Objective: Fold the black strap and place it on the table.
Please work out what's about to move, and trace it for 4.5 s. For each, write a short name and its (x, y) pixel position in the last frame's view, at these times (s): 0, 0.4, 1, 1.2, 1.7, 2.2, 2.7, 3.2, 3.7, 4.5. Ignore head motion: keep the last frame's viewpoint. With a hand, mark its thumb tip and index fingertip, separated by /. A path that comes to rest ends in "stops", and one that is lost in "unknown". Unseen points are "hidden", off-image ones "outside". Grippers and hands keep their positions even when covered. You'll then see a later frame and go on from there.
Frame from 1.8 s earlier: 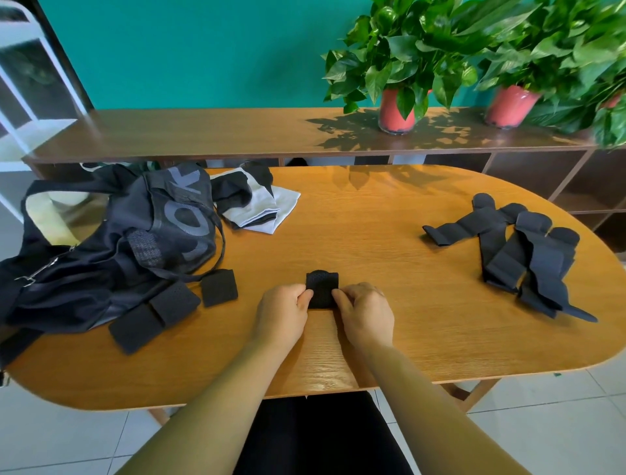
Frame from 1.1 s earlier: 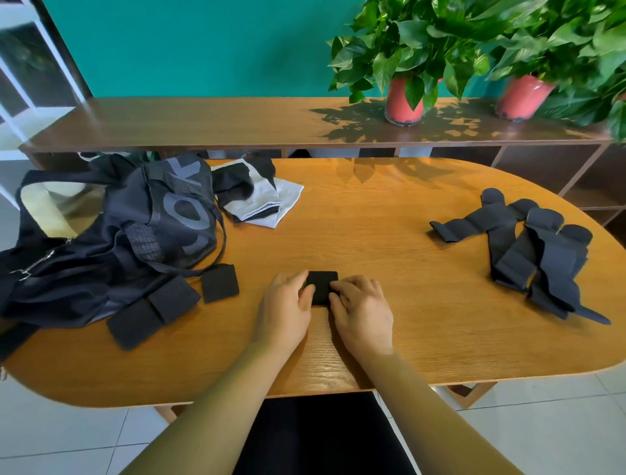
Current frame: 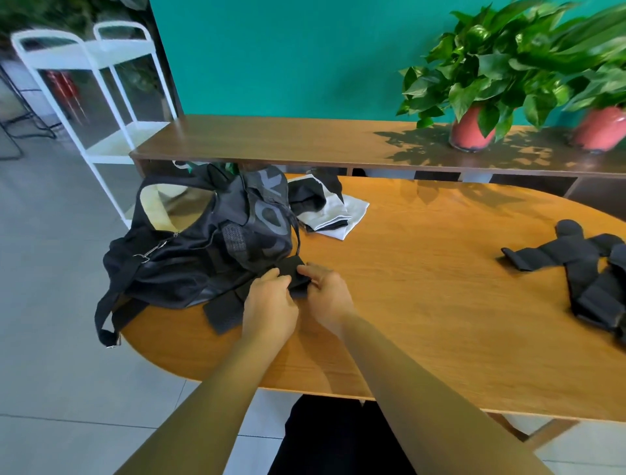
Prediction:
black elastic strap: (556, 253) (556, 253) (556, 253) (556, 253) (484, 255) (479, 256) (454, 272) (423, 276) (414, 277) (391, 291)
black elastic strap: (581, 274) (581, 274) (581, 274) (581, 274) (511, 267) (497, 268) (510, 267) (515, 263) (516, 274) (516, 274)
black elastic strap: (602, 297) (602, 297) (602, 297) (607, 293) (539, 284) (532, 273) (549, 275) (551, 274) (548, 285) (548, 285)
left hand: (281, 286)/(284, 271) (328, 280)/(332, 263) (460, 288)/(468, 278) (448, 283)/(455, 277) (417, 286)/(426, 279) (430, 297)/(453, 270) (422, 314)/(439, 306) (412, 315)/(432, 307) (426, 324)/(430, 300) (402, 340)/(406, 313)
right hand: (314, 289)/(296, 270) (373, 288)/(357, 265) (547, 288)/(558, 265) (528, 271)/(543, 258) (455, 290)/(459, 271) (472, 290)/(479, 274) (485, 291)/(495, 278) (483, 288)/(489, 290) (422, 289)/(411, 267) (394, 259)/(390, 245)

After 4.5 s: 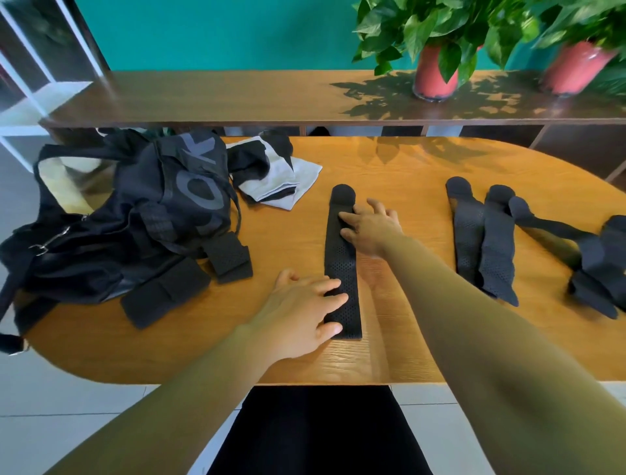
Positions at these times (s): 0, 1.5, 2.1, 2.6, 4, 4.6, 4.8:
black elastic strap: (340, 262) (334, 253) (338, 250) (343, 249) (329, 252) (331, 259) (331, 269)
left hand: (344, 317)/(352, 286) (332, 281)/(323, 254) (336, 291)/(340, 267) (337, 294)/(343, 267) (324, 277)/(316, 282) (334, 299)/(332, 264) (333, 305)/(337, 291)
right hand: (342, 227)/(341, 211) (355, 282)/(358, 276) (355, 283)/(356, 277) (354, 288)/(357, 285) (346, 271)/(350, 275) (355, 312)/(344, 277) (350, 310)/(342, 288)

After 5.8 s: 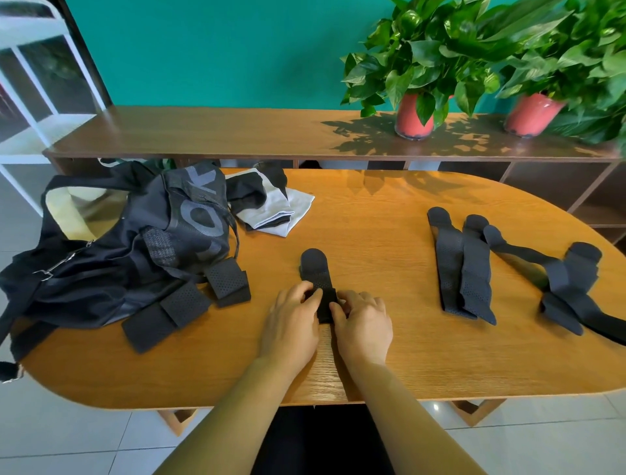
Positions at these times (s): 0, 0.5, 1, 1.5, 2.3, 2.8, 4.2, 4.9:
black elastic strap: (319, 284) (324, 301) (325, 298) (322, 298) (281, 279) (257, 272) stops
black elastic strap: (449, 261) (449, 261) (449, 261) (449, 261) (449, 261) (449, 261) (410, 274) (354, 290)
black elastic strap: (476, 268) (476, 268) (476, 268) (476, 268) (476, 268) (476, 268) (491, 259) (483, 270)
left hand: (313, 308)/(320, 280) (314, 324)/(326, 302) (315, 300)/(312, 303) (314, 293)/(309, 310) (259, 314)/(274, 287) (242, 320)/(254, 290) (386, 307)/(403, 304) (354, 329)/(362, 300)
right hand: (335, 300)/(338, 291) (345, 332)/(330, 304) (339, 302)/(340, 301) (337, 293)/(345, 287) (294, 295)/(290, 272) (289, 291)/(277, 266) (471, 284)/(462, 279) (364, 288)/(350, 272)

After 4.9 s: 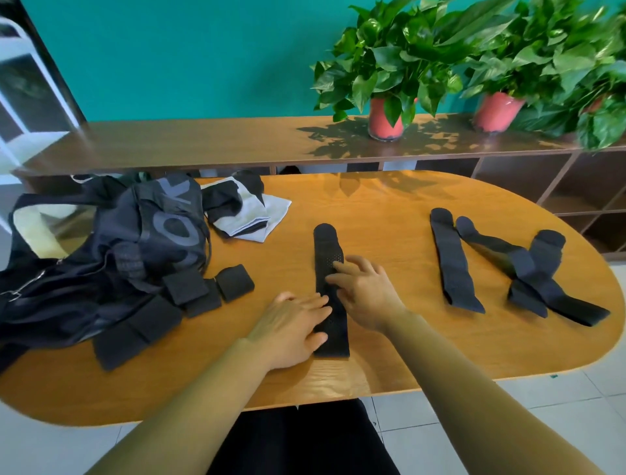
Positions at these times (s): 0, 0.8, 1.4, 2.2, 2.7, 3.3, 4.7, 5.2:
black elastic strap: (330, 289) (323, 287) (322, 291) (317, 283) (318, 281) (318, 280) (310, 281) (307, 282)
left hand: (329, 327)/(337, 298) (329, 326)/(330, 299) (334, 366)/(329, 313) (318, 305)/(312, 305) (318, 304)/(307, 282) (321, 322)/(329, 303) (306, 292)/(297, 278) (302, 296)/(294, 280)
right hand: (339, 286)/(325, 272) (332, 251)/(322, 239) (358, 331)/(331, 308) (336, 307)/(338, 301) (338, 301)/(339, 295) (332, 305)/(344, 299) (331, 294)/(334, 295) (323, 293)/(331, 295)

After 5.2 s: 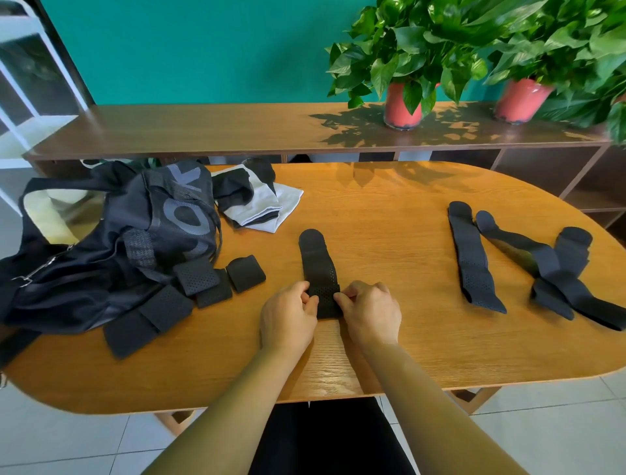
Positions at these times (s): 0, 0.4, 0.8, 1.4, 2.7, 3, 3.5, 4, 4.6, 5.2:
black elastic strap: (320, 275) (319, 271) (322, 280) (319, 276) (318, 272) (319, 288) (315, 293) (309, 294) (307, 293) (263, 301)
left hand: (315, 290)/(306, 273) (327, 308)/(331, 286) (318, 307)/(327, 296) (311, 285)/(310, 281) (324, 299)/(320, 278) (320, 306)/(312, 315) (310, 298)/(307, 306) (306, 292)/(298, 293) (300, 290)/(294, 269) (265, 328)/(257, 322)
right hand: (337, 288)/(345, 290) (338, 286)/(347, 289) (340, 319)/(325, 299) (334, 287)/(335, 286) (333, 283)/(341, 275) (341, 313)/(333, 301) (330, 290)/(333, 296) (324, 286)/(334, 296) (323, 281)/(335, 282) (271, 303)/(275, 305)

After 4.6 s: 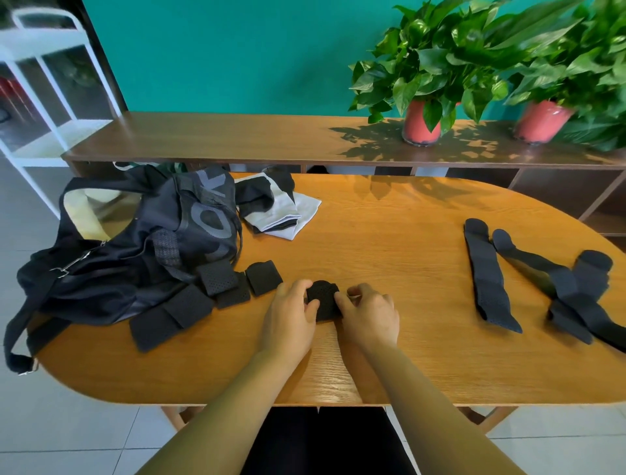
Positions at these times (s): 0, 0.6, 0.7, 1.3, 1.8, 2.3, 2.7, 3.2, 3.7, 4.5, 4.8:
black elastic strap: (323, 300) (280, 305) (262, 306) (244, 311) stops
black elastic strap: (487, 275) (487, 275) (487, 275) (487, 275) (490, 269) (445, 271) (369, 284) (356, 295) (352, 291) (347, 287) (345, 286)
left hand: (316, 297)/(312, 276) (281, 331)/(274, 325) (262, 339)/(259, 329) (306, 328)/(319, 318) (404, 289)/(412, 287) (422, 285)/(424, 280) (351, 309)/(359, 298) (334, 351)/(356, 304) (348, 317)/(340, 287) (344, 312)/(339, 292) (340, 311)/(335, 288)
right hand: (339, 289)/(351, 291) (288, 307)/(291, 310) (274, 309)/(273, 314) (383, 296)/(372, 294) (499, 280)/(482, 265) (448, 281)/(436, 263) (367, 296)/(360, 276) (392, 343)/(366, 311) (362, 318)/(365, 309) (358, 313)/(364, 307) (353, 314)/(360, 308)

